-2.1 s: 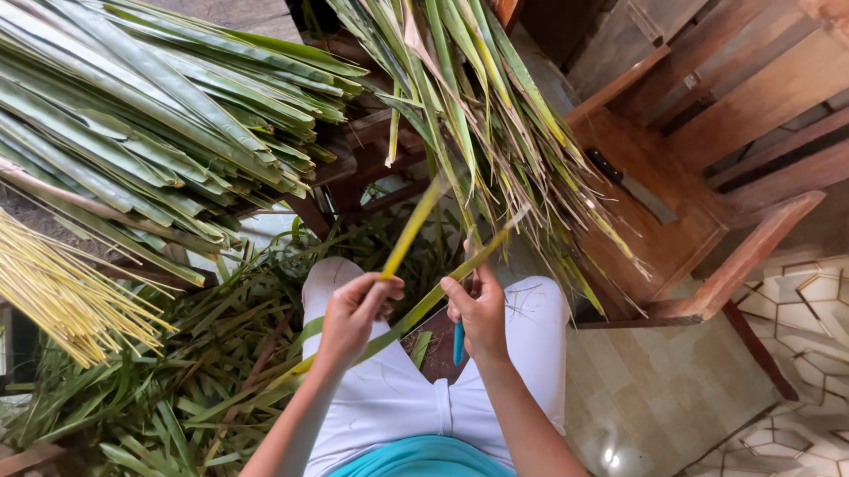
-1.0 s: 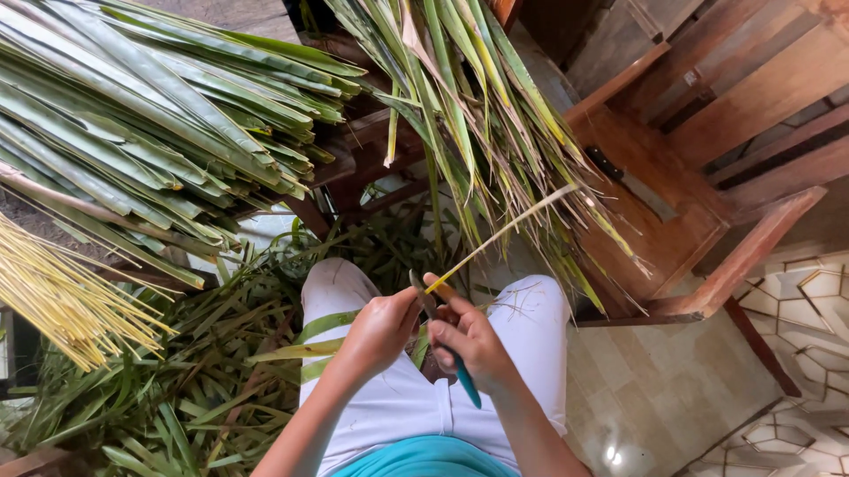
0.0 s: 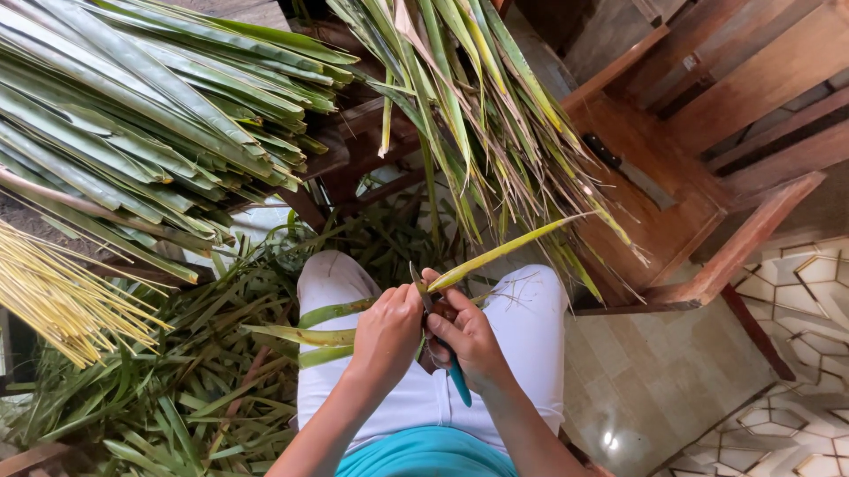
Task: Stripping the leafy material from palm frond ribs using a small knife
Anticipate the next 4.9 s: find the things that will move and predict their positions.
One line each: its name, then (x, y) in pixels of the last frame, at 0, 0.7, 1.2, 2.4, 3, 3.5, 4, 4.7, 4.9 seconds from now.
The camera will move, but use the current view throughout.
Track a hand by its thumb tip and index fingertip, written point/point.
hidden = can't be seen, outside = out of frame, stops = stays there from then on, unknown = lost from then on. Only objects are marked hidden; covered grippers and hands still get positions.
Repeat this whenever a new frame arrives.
small knife with teal handle: (442, 337) (446, 333) (459, 316) (460, 324) (529, 279) (436, 342) (492, 309) (465, 317) (488, 307)
palm leaflet with thin rib: (424, 290) (437, 296) (438, 294) (422, 295) (373, 321) (406, 297) (385, 322) (402, 304) (404, 311)
left hand: (418, 309)/(418, 300) (425, 316)/(420, 314) (421, 318)/(424, 303) (406, 322)/(411, 300) (365, 334)/(369, 313) (403, 308)/(407, 307) (376, 334)/(377, 344) (405, 316)/(410, 319) (399, 322)/(399, 337)
right hand: (430, 322)/(424, 276) (435, 318)/(426, 278) (452, 299)/(444, 269) (450, 305)/(440, 271) (522, 240)/(519, 214) (426, 335)/(414, 290) (481, 277)/(474, 244) (459, 299)/(453, 259) (482, 286)/(474, 246)

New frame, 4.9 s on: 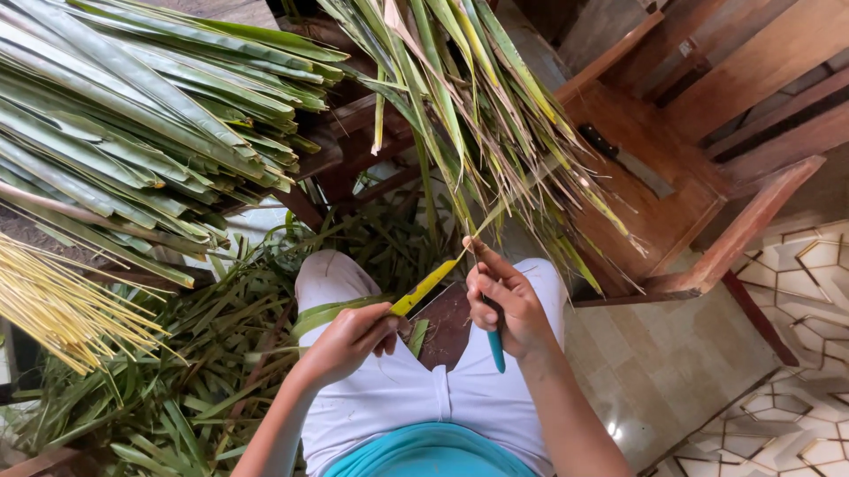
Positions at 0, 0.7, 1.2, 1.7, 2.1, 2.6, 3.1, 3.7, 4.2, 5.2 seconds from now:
small knife with teal handle: (486, 301) (441, 332) (451, 316) (504, 264) (439, 326) (492, 299) (438, 335) (498, 294) (445, 328) (436, 340)
palm leaflet with thin rib: (401, 307) (418, 285) (428, 291) (392, 302) (412, 280) (396, 302) (402, 291) (390, 308) (403, 286) (418, 290)
left hand: (396, 319)/(396, 334) (410, 297)/(417, 292) (414, 314)/(424, 284) (378, 326)/(387, 296) (396, 314)/(406, 276) (381, 323)/(392, 295) (386, 318)/(398, 290) (372, 321)/(389, 314) (388, 303)/(404, 291) (402, 307)/(411, 295)
right hand: (479, 280)/(470, 240) (432, 312)/(428, 268) (441, 303)/(431, 275) (489, 247)/(493, 208) (429, 312)/(417, 274) (480, 271)/(463, 243) (435, 316)/(420, 273) (494, 271)/(481, 235) (439, 308)/(430, 266) (426, 318)/(417, 279)

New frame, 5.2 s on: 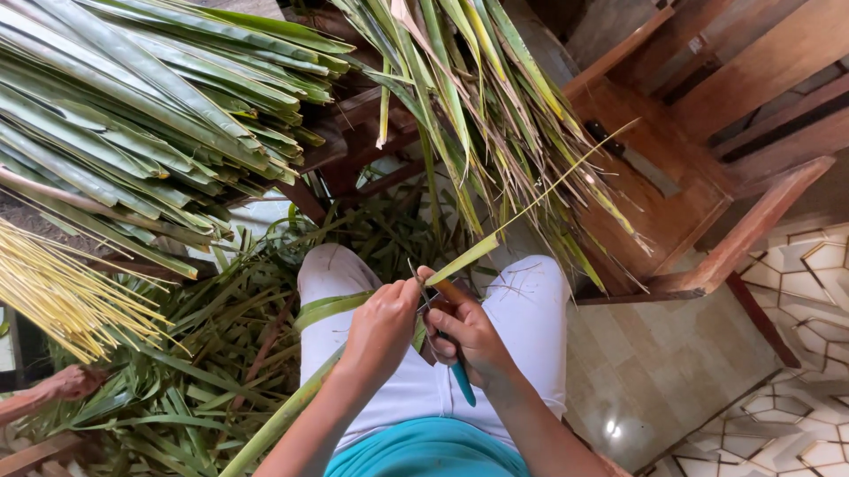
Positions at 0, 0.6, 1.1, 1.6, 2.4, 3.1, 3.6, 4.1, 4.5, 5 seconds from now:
small knife with teal handle: (442, 334) (461, 307) (489, 272) (457, 308) (454, 316) (485, 292) (448, 319) (437, 336) (442, 326) (448, 317)
palm leaflet with thin rib: (424, 284) (418, 301) (394, 293) (418, 278) (417, 280) (410, 289) (437, 255) (457, 240) (450, 259) (445, 253)
left hand: (407, 301)/(417, 289) (403, 324)/(407, 309) (384, 308)/(386, 306) (410, 289)/(414, 298) (403, 297)/(407, 314) (391, 313)/(400, 296) (404, 303)/(414, 290) (403, 294)/(408, 295) (406, 300)/(413, 294) (403, 308)/(410, 292)
right hand: (432, 312)/(423, 273) (452, 293)/(445, 288) (482, 256)/(487, 217) (450, 288)/(441, 254) (446, 299)/(436, 263) (475, 271)/(462, 236) (443, 300)/(434, 261) (425, 321)/(419, 270) (431, 304)/(422, 269) (435, 303)/(425, 278)

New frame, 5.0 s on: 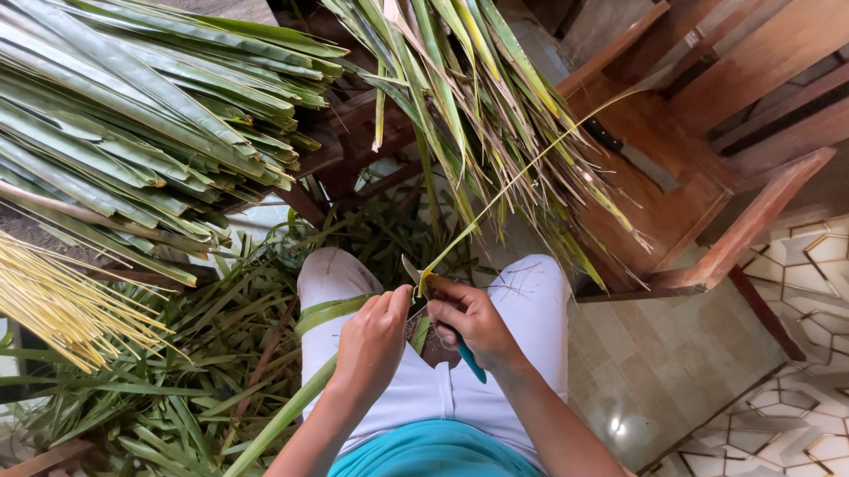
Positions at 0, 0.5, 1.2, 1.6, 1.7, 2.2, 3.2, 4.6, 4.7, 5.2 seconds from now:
small knife with teal handle: (444, 321) (472, 283) (443, 325) (475, 302) (489, 292) (445, 329) (455, 318) (438, 321) (445, 314) (467, 280)
palm leaflet with thin rib: (440, 257) (428, 271) (443, 252) (433, 264) (436, 263) (460, 226) (476, 230) (468, 212) (460, 216) (446, 234)
left hand: (400, 313)/(406, 296) (390, 323)/(392, 300) (393, 300)/(406, 272) (387, 320)/(394, 288) (381, 323)/(391, 291) (396, 303)/(403, 311) (395, 309)/(403, 316) (391, 309)/(399, 295) (389, 310)/(399, 292) (368, 331)/(370, 303)
right hand: (431, 307)/(421, 282) (467, 258)/(456, 235) (433, 306)/(420, 275) (469, 280)/(452, 247) (481, 262)/(466, 232) (435, 313)/(417, 278) (445, 297)/(431, 263) (423, 303)/(417, 297) (426, 295)/(423, 290) (454, 264)/(448, 234)

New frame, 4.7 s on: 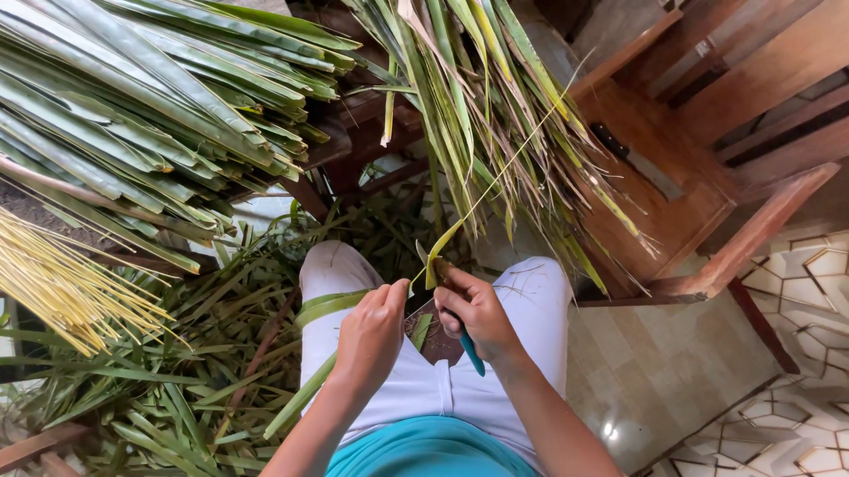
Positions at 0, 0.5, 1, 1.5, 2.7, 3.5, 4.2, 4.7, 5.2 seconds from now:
small knife with teal handle: (451, 310) (473, 277) (440, 319) (480, 289) (483, 286) (465, 307) (445, 316) (432, 341) (435, 331)
palm leaflet with thin rib: (470, 213) (455, 231) (483, 208) (476, 218) (478, 212) (494, 204) (507, 175) (533, 170) (514, 183)
left hand: (395, 305)/(406, 287) (373, 325)/(377, 297) (398, 297)/(400, 257) (383, 321)/(392, 285) (380, 315)/(388, 288) (389, 313)/(396, 302) (400, 308)/(403, 279) (400, 304)/(400, 305) (402, 310)/(407, 281)
right hand: (433, 291)/(430, 285) (461, 262)/(456, 231) (429, 305)/(414, 274) (473, 264)/(460, 235) (469, 267)/(456, 236) (451, 287)/(434, 255) (437, 294)/(424, 264) (419, 329)/(407, 280) (422, 316)/(412, 276)

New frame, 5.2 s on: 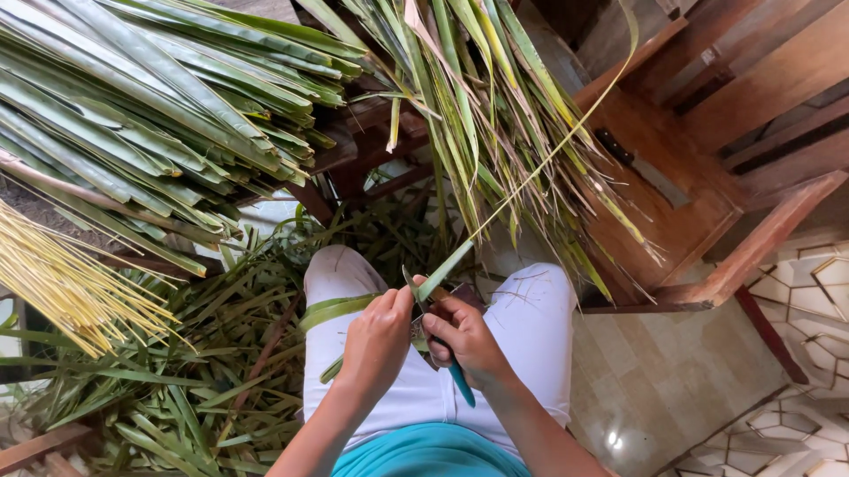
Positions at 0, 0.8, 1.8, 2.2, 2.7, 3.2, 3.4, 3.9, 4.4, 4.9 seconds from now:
small knife with teal handle: (439, 337) (450, 315) (489, 286) (457, 316) (448, 334) (449, 328) (465, 306) (439, 344) (444, 333) (454, 316)
palm leaflet with thin rib: (520, 189) (505, 191) (501, 199) (503, 182) (517, 185) (525, 173) (520, 168) (540, 186) (526, 212) (509, 204)
left hand: (407, 315)/(412, 286) (400, 304)/(400, 269) (399, 321)/(403, 294) (403, 318)/(419, 306) (397, 319)/(408, 290) (401, 311)/(415, 292) (402, 315)/(410, 302) (405, 304)/(412, 298) (410, 307)/(414, 306) (407, 309)/(417, 298)
right hand: (426, 321)/(416, 281) (438, 297)/(435, 259) (474, 263)/(467, 229) (448, 297)/(430, 268) (435, 320)/(419, 291) (441, 307)/(428, 273) (455, 285)/(443, 252) (421, 331)/(413, 283) (432, 312)/(422, 284) (437, 296)/(430, 294)

